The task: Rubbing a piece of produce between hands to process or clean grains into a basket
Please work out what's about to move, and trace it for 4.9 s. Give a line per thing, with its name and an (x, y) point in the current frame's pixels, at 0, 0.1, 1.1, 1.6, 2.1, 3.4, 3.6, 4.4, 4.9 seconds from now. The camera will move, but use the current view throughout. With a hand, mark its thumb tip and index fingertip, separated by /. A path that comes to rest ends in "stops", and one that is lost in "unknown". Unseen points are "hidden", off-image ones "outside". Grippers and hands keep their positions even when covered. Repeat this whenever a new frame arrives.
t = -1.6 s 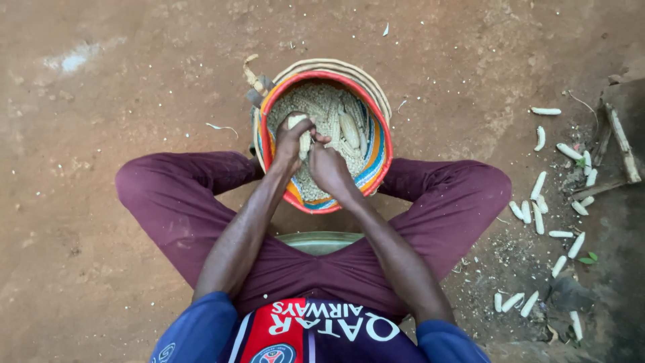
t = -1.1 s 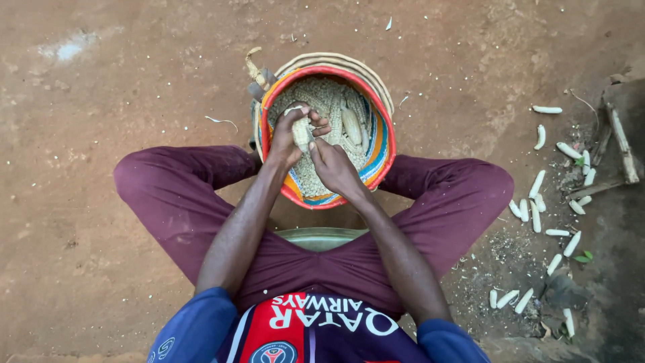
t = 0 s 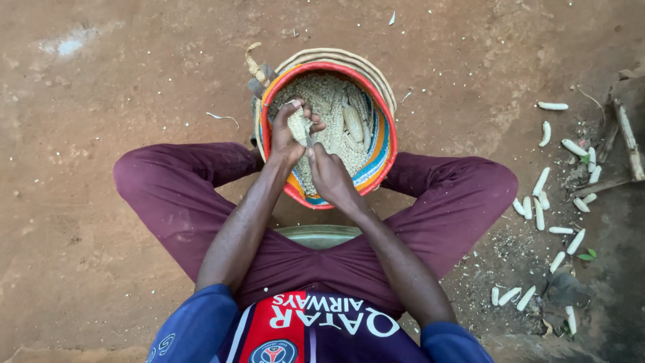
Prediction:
small dark knife: (308, 144) (306, 142) (318, 138) (316, 132) (317, 129) (312, 135) hidden hidden hidden
left hand: (297, 104)/(302, 104) (299, 105)/(302, 106) (312, 107)/(318, 118) (314, 112)/(313, 117) (305, 102)/(307, 110) (310, 108)/(306, 108) (307, 107)/(305, 105) (309, 110)/(302, 107) (304, 99)/(314, 111)
right hand: (309, 155)/(309, 163) (307, 159)/(307, 159) (318, 145)/(319, 162) (315, 147)/(319, 146) (315, 141)/(314, 148) (313, 145)/(310, 157) (315, 144)/(314, 162) (316, 152)/(318, 154) (313, 144)/(313, 159)

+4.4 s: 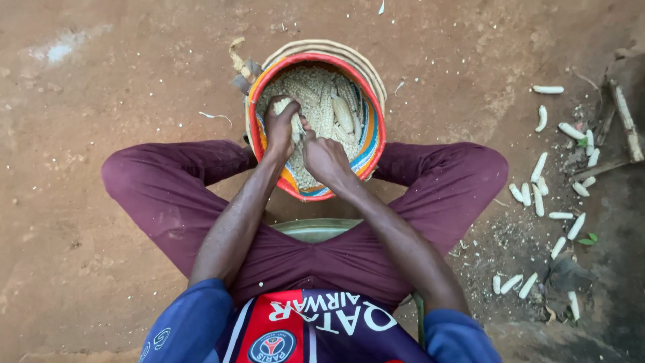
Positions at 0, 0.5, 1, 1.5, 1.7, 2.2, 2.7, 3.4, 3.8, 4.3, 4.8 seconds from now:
white maize cob: (292, 121) (294, 122) (295, 113) (297, 120) (299, 122) (304, 113) (304, 106) (218, 136) (130, 164) (164, 184) (247, 157)
small dark knife: hidden hidden hidden (304, 126) (321, 119) (321, 120) (319, 119) (218, 148) (57, 218) (111, 207) (200, 162)
left hand: (298, 102)/(291, 99) (292, 91)/(303, 103) (308, 114)/(303, 103) (297, 91)/(292, 96) (305, 104)/(296, 98) (313, 110)/(304, 96) (311, 108)/(300, 86) (227, 138)/(223, 128) (138, 162)/(127, 152) (166, 170)/(159, 164) (253, 145)/(253, 140)
right hand: (306, 143)/(308, 146) (301, 135)/(302, 151) (306, 149)/(311, 142) (302, 137)/(304, 139) (311, 127)/(313, 134) (313, 126)/(313, 132) (311, 125)/(311, 132) (206, 157)/(210, 155) (80, 254)/(87, 248) (126, 234)/(129, 227) (243, 144)/(245, 142)

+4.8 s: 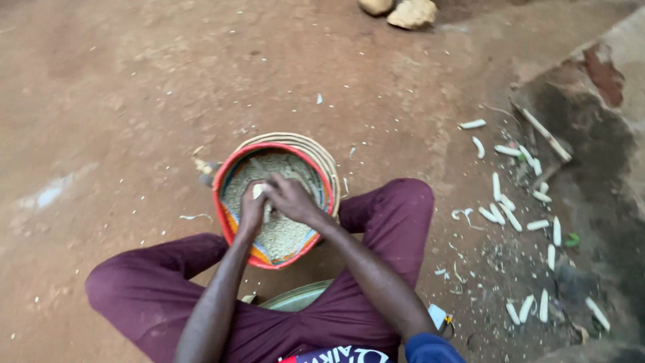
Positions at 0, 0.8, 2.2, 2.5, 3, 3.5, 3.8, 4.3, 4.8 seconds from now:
white maize cob: (262, 199) (306, 162) (309, 161) (311, 157) (311, 158) (310, 158) (310, 163) (317, 176) (323, 177)
small dark knife: (226, 203) (337, 148) (331, 153) (331, 149) (334, 148) (318, 138) stops
left hand: (269, 187)/(268, 183) (316, 156)/(312, 146) (314, 155)/(308, 137) (314, 155)/(311, 135) (317, 151)/(310, 135) (311, 145)/(311, 137) (302, 142)/(315, 140) (313, 146)/(329, 149) (311, 151)/(332, 152)
right hand: (263, 187)/(264, 185) (332, 158)/(331, 163) (326, 160)/(326, 165) (328, 160)/(326, 164) (331, 157)/(330, 158) (306, 167)/(315, 154) (315, 160)/(306, 168) (319, 152)/(309, 152) (329, 150)/(312, 149)

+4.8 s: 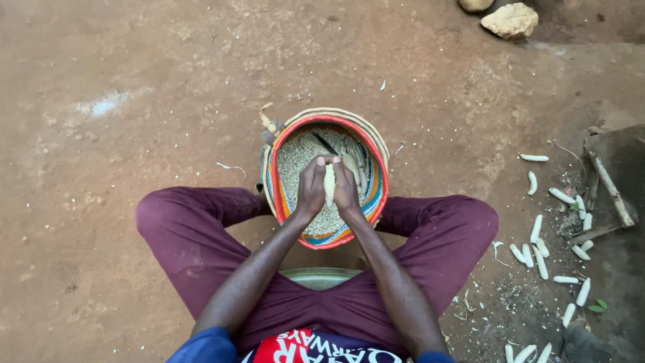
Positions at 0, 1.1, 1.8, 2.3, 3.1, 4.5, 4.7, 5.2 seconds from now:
white maize cob: (330, 184) (320, 181) (319, 180) (313, 177) (314, 181) (308, 165) (311, 164) (319, 169)
left hand: (320, 157)/(339, 159) (312, 155)/(332, 164) (318, 153)/(326, 161) (304, 150)/(312, 154) (307, 150)/(326, 171) (320, 155)/(310, 150) (325, 157)/(318, 151) (331, 166)/(328, 162)
right hand: (336, 157)/(320, 156) (319, 160)/(311, 165) (327, 169)/(318, 189) (321, 172)/(313, 191) (323, 174)/(315, 195) (340, 156)/(332, 164) stops

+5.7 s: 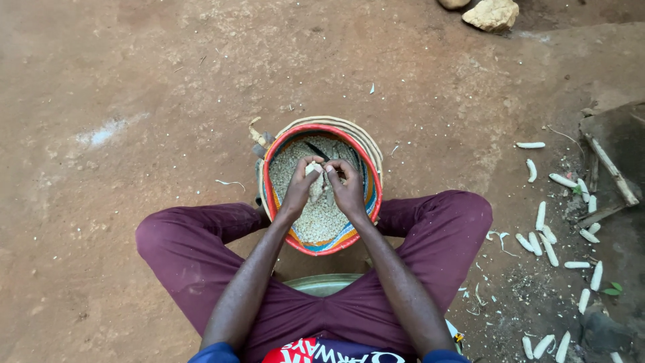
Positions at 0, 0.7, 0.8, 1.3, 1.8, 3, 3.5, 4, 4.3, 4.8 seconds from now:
white maize cob: (315, 179) (315, 178) (315, 179) (311, 175) (304, 175) (306, 185) (310, 184) (306, 188) (311, 193) (319, 185)
left hand: (318, 166)/(320, 161) (329, 179)/(324, 167) (329, 179)/(323, 169) (324, 174)/(315, 158) (318, 168)/(311, 164) (297, 160)/(304, 164) (301, 161)/(312, 163) (302, 160)/(309, 168) (303, 164)/(316, 178) (305, 164)/(331, 171)
right hand: (331, 165)/(325, 167) (334, 164)/(328, 165) (333, 165)/(327, 165) (333, 165)/(327, 165) (326, 168)/(324, 170) (313, 177)/(307, 184) (310, 177)/(307, 190) (315, 180)/(307, 190) (312, 178)/(306, 186) (312, 178)/(309, 184)

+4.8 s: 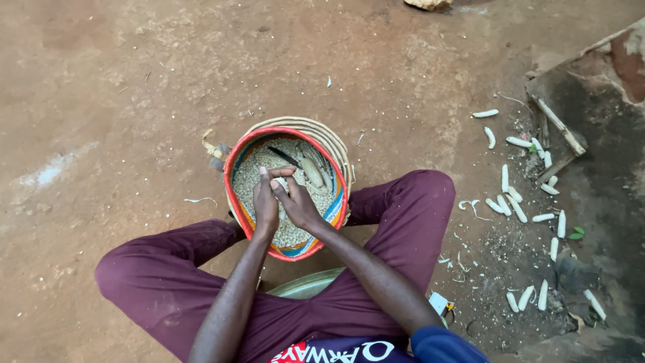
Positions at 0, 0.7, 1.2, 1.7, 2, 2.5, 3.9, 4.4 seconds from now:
white maize cob: (281, 189) (286, 198) (272, 197) (268, 196) (266, 195) (270, 196) stops
left hand: (262, 169)/(291, 172) (270, 174)/(296, 169) (252, 173)/(272, 180) (254, 169)/(268, 176) (253, 172)/(268, 180) (257, 173)/(279, 180) (257, 176)/(275, 182) (255, 174)/(273, 182)
right hand: (272, 183)/(272, 189) (282, 172)/(281, 193) (276, 185)/(270, 197) (271, 188)/(267, 195) (270, 192)/(266, 201) (273, 184)/(262, 187) (277, 173)/(263, 190) (277, 182)/(267, 197)

